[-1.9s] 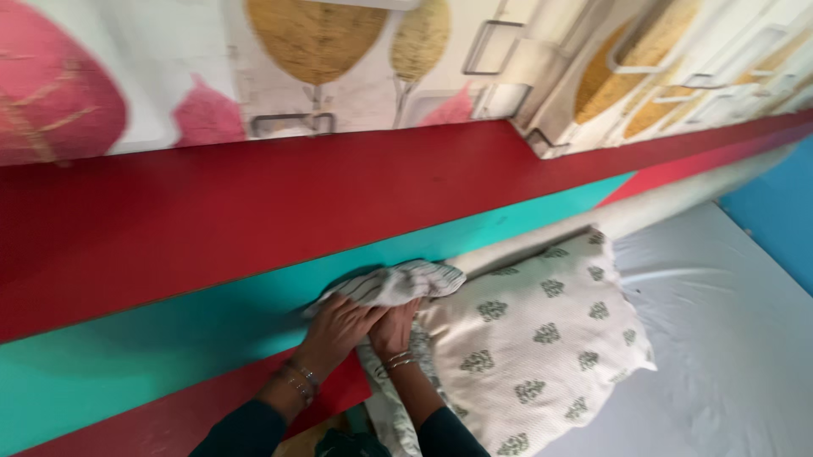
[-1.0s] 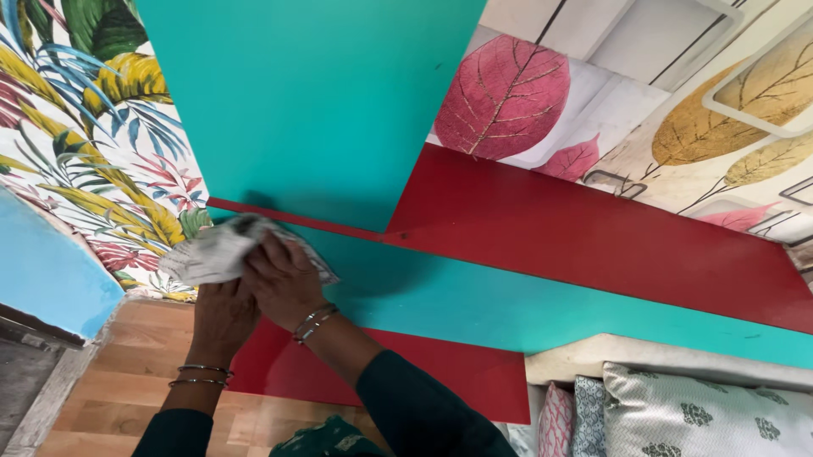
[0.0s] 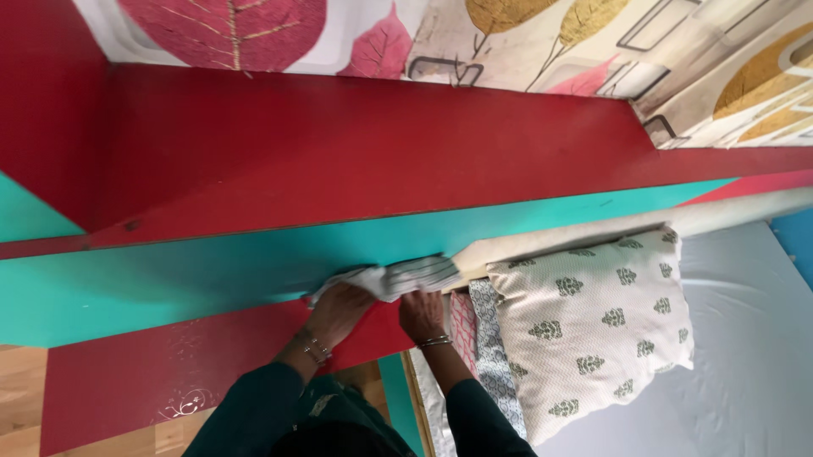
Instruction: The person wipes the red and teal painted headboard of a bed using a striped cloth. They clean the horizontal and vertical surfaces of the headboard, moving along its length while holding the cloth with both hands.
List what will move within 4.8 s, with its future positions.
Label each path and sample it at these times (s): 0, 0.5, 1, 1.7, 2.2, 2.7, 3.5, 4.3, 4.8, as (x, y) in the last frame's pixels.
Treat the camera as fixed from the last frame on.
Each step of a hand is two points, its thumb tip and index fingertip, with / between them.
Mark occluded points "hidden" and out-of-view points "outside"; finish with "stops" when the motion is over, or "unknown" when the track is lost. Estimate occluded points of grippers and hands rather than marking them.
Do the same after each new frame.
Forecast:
striped white and grey cloth: (385, 281) (330, 303) (122, 361) (374, 302) (353, 316) (217, 374) (111, 435) (276, 281) (204, 313)
left hand: (359, 303)/(365, 295) (304, 331)/(318, 311) (118, 406)/(124, 380) (361, 334)/(371, 320) (352, 349)/(362, 337) (196, 426)/(235, 399) outside/(106, 438) (218, 315)/(226, 292) (204, 370)/(192, 348)
right hand: (405, 299)/(405, 281) (334, 322)/(347, 308) (169, 384)/(158, 361) (404, 342)/(401, 308) (381, 359)/(373, 326) (254, 424)/(247, 379) outside/(128, 423) (235, 306)/(262, 262) (227, 358)/(219, 320)

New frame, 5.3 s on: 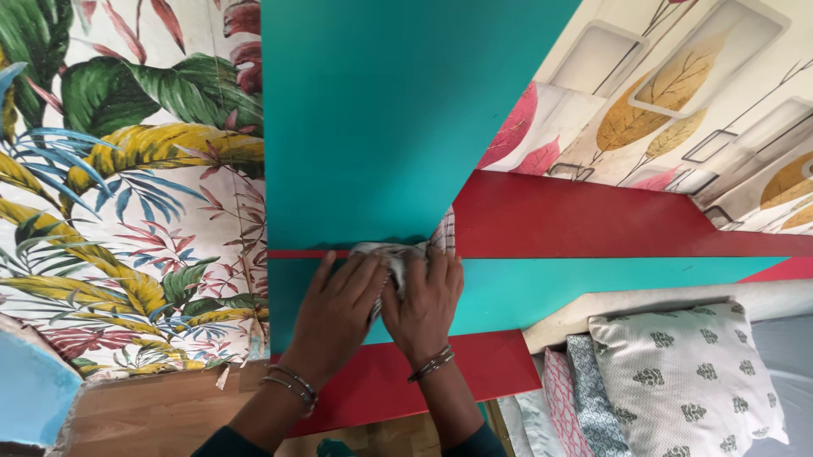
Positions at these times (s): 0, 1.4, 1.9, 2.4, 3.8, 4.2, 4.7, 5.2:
striped white and grey cloth: (396, 258) (402, 130) (271, 148) (439, 106) (493, 166) (444, 171) (563, 216) (428, 138)
left hand: (373, 301)/(383, 261) (375, 177)/(398, 128) (292, 197)/(254, 153) (418, 157)/(438, 103) (459, 216)/(482, 180) (426, 205)/(431, 158) (551, 224)/(563, 194) (414, 144)/(412, 124)
right hand: (387, 280)/(410, 255) (383, 180)/(413, 129) (290, 190)/(275, 142) (419, 156)/(456, 104) (476, 219)/(503, 178) (439, 208)/(450, 167) (563, 230)/(574, 209) (437, 143)/(440, 111)

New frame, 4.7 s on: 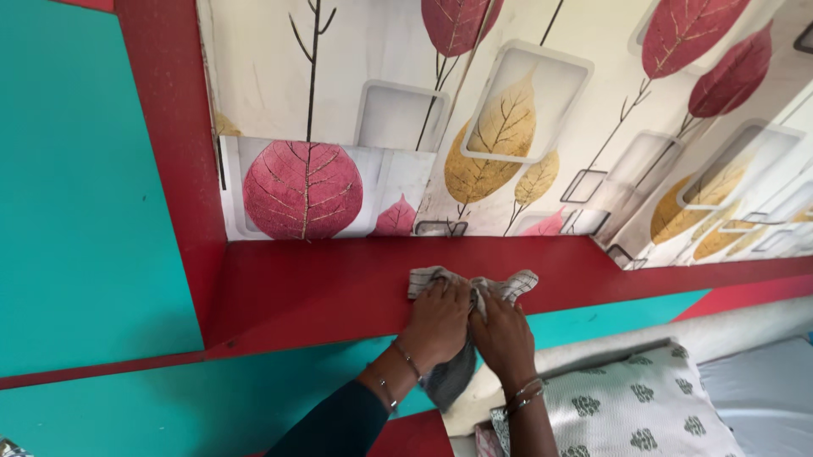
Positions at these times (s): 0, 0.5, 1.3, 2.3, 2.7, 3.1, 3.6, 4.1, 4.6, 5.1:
striped white and grey cloth: (470, 298) (313, 271) (462, 258) (525, 238) (508, 229) (476, 228) (350, 215) (317, 219) (366, 247) (436, 236)
left hand: (461, 311)/(462, 278) (303, 280)/(299, 261) (453, 292)/(455, 264) (515, 257)/(516, 238) (505, 233)/(503, 220) (472, 234)/(471, 225) (344, 223)/(347, 211) (308, 233)/(303, 227) (369, 286)/(370, 264) (428, 243)/(422, 228)
right hand: (475, 312)/(480, 287) (320, 275)/(314, 245) (468, 286)/(468, 266) (527, 247)/(530, 236) (508, 230)/(509, 224) (478, 233)/(481, 219) (355, 225)/(364, 205) (316, 232)/(312, 209) (383, 290)/(384, 249) (436, 229)/(437, 214)

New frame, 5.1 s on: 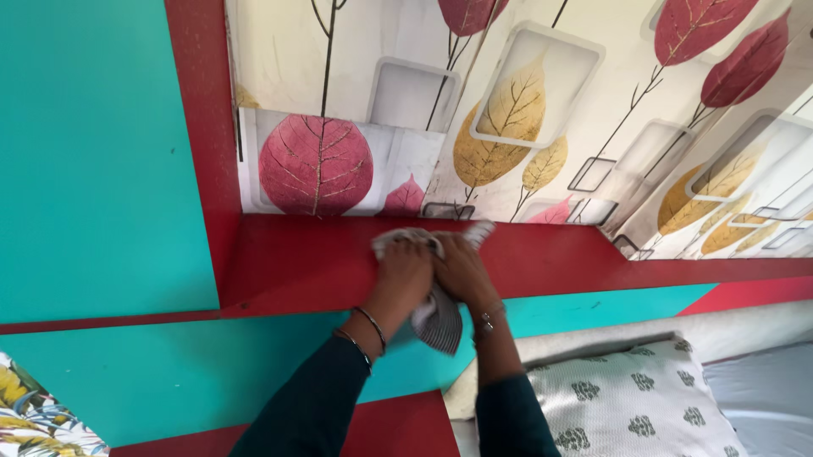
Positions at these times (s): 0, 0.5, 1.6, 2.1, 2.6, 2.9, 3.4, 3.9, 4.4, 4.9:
striped white and grey cloth: (433, 260) (290, 264) (381, 433) (335, 455) outside (429, 387) (321, 370) (94, 405) (259, 456) (377, 438)
left hand: (423, 267)/(419, 249) (284, 291)/(271, 260) outside/(388, 446) outside outside (440, 417)/(443, 400) (302, 395)/(309, 374) (52, 440)/(50, 401) outside outside/(370, 444)
right hand: (433, 254)/(436, 236) (280, 270)/(269, 242) outside/(398, 432) outside outside (440, 409)/(454, 390) (321, 395)/(325, 371) (92, 434)/(63, 391) outside/(258, 445) (388, 451)/(406, 419)

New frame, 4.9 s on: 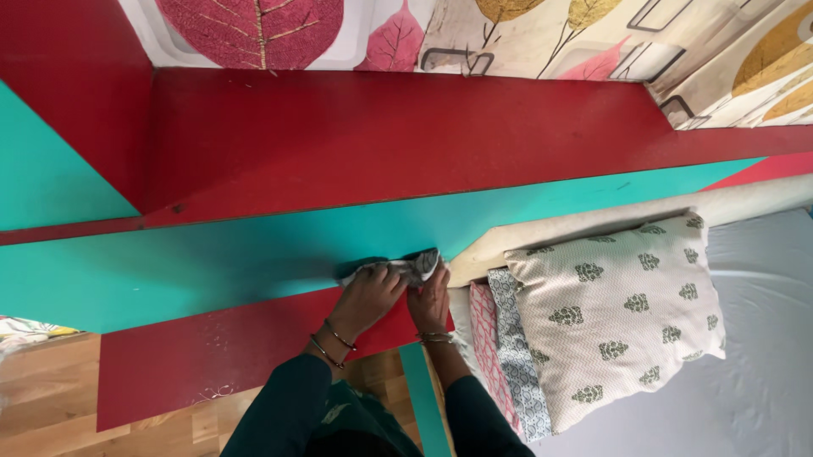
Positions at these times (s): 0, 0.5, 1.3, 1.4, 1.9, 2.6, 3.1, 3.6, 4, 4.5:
striped white and grey cloth: (404, 269) (227, 284) (402, 276) (402, 277) (381, 283) (286, 346) (143, 444) (289, 401) (247, 368) outside
left hand: (390, 290)/(399, 274) (202, 307)/(199, 301) (386, 289)/(396, 276) (389, 289)/(406, 275) (372, 300)/(390, 285) (262, 372)/(278, 349) outside/(119, 456) (268, 444)/(280, 413) (198, 405)/(217, 386) outside
right hand: (411, 280)/(432, 258) (232, 304)/(249, 264) (426, 289)/(428, 282) (418, 294)/(433, 277) (387, 308)/(402, 275) (284, 380)/(310, 331) outside/(139, 430) (315, 414)/(323, 375) (267, 367)/(277, 343) outside

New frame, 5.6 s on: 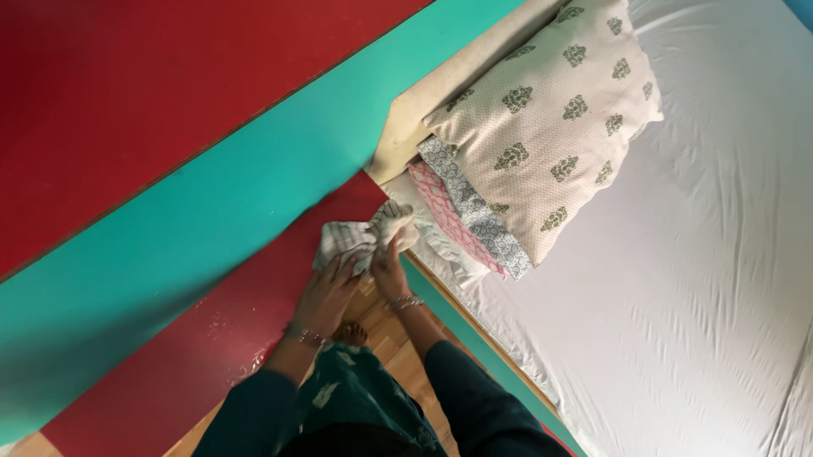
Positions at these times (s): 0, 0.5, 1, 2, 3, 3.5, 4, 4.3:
striped white and grey cloth: (365, 239) (248, 384) outside (203, 443) (245, 328) (376, 133) (402, 79) (486, 16)
left hand: (346, 291)/(359, 270) outside/(226, 444) outside outside (239, 324)/(237, 308) (343, 189)/(354, 168) (371, 136)/(389, 98) (448, 68)/(475, 26)
right hand: (374, 262)/(398, 230) (251, 433)/(262, 376) outside outside/(215, 455) (282, 338)/(264, 335) (386, 170)/(404, 140) (381, 100)/(398, 66) (455, 35)/(481, 5)

